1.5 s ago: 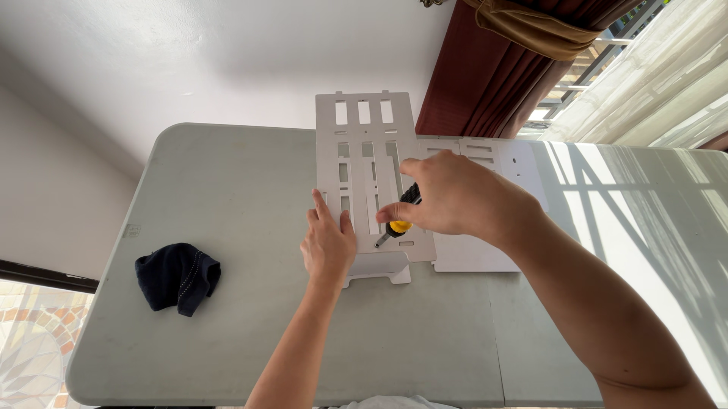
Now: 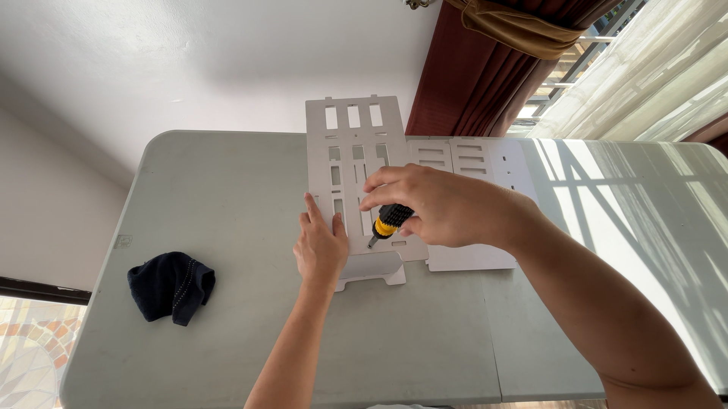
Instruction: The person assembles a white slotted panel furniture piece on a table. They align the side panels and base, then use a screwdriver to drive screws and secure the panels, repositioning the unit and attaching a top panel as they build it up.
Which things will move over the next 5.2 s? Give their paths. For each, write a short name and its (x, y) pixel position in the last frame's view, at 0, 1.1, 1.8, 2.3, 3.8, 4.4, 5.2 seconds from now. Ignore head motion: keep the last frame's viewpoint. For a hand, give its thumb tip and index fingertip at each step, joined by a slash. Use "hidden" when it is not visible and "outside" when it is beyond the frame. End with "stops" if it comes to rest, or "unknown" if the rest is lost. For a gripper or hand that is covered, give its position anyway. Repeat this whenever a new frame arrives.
right hand: (401, 237)/(359, 208) (360, 204)/(398, 207) (378, 234)/(373, 177) (398, 217)/(387, 179) (392, 199)/(388, 189) (374, 203)/(384, 173) (370, 211)/(379, 184)

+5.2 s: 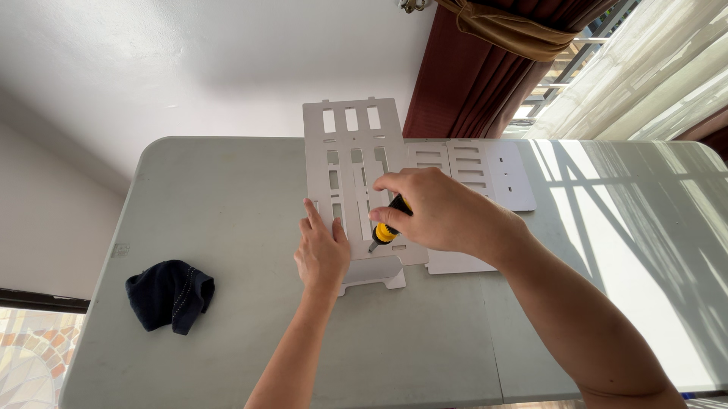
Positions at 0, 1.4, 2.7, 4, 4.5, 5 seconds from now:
right hand: (372, 218)/(380, 191) (379, 239)/(346, 213) (368, 207)/(389, 180) (394, 226)/(385, 212) (369, 214)/(419, 213) (389, 255)/(366, 218)

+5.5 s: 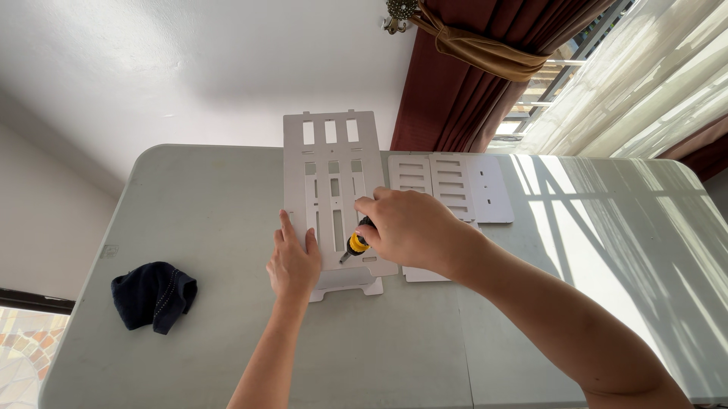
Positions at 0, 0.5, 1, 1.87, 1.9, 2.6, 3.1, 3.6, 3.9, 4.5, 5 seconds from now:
yellow and black screwdriver: (361, 237) (345, 233) (341, 232) (343, 234) (344, 234) (352, 229) (355, 236) (344, 241) (348, 233) (333, 233) (341, 235)
right hand: (365, 232)/(377, 222) (314, 241)/(325, 206) (343, 228)/(331, 208) (357, 238)/(331, 214) (362, 240)/(329, 215) (349, 217)/(347, 195) (335, 237)/(378, 192) (357, 246)/(310, 212) (343, 255)/(362, 209) (335, 254)/(312, 209) (332, 219)/(351, 209)

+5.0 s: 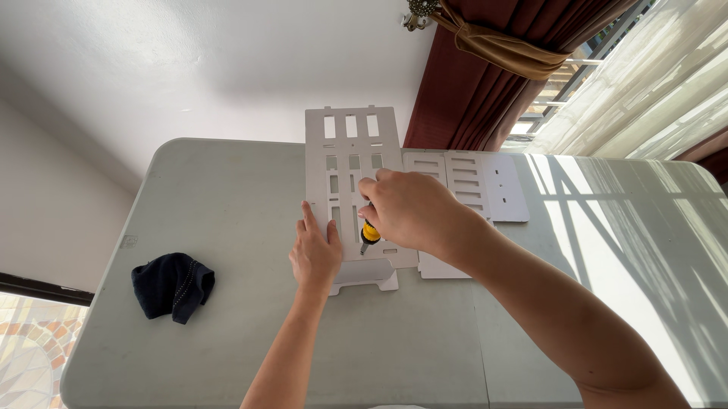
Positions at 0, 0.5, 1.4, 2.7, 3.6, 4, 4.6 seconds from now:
yellow and black screwdriver: (371, 228) (368, 227) (380, 230) (490, 251) (425, 284) (424, 299) (424, 299)
right hand: (363, 212)/(380, 204) (348, 218)/(374, 205) (354, 220)/(400, 202) (483, 271)/(475, 254) (415, 306)/(428, 284) (439, 259)/(442, 259) (361, 248)/(388, 263)

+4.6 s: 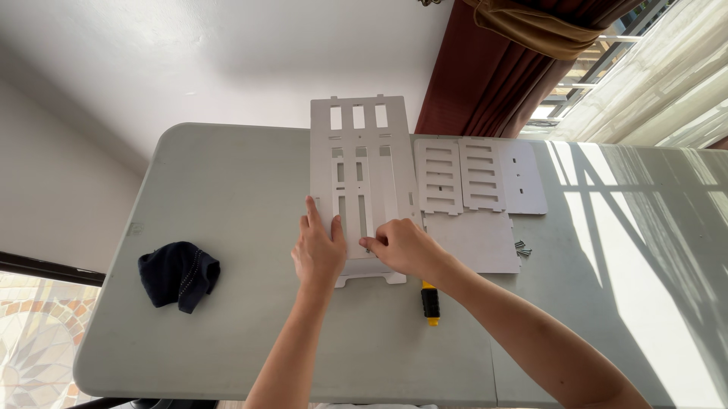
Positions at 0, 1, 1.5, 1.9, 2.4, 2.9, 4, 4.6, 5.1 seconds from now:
right hand: (362, 243)/(389, 260) (381, 250)/(376, 250) (382, 254)/(372, 254) (364, 255)/(382, 256) (359, 251)/(384, 255) (363, 258)/(388, 255) (382, 254)/(375, 249) (371, 252)/(359, 245) (369, 257)/(356, 253)

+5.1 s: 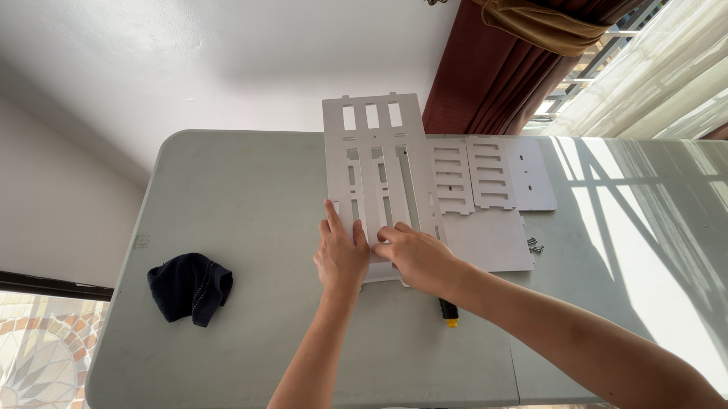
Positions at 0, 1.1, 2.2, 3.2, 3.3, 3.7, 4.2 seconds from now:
right hand: (395, 261)/(381, 258) (396, 257)/(380, 247) (403, 250)/(398, 256) (387, 254)/(404, 256) (398, 251)/(394, 255) (390, 256)/(405, 256) (391, 254)/(398, 255)

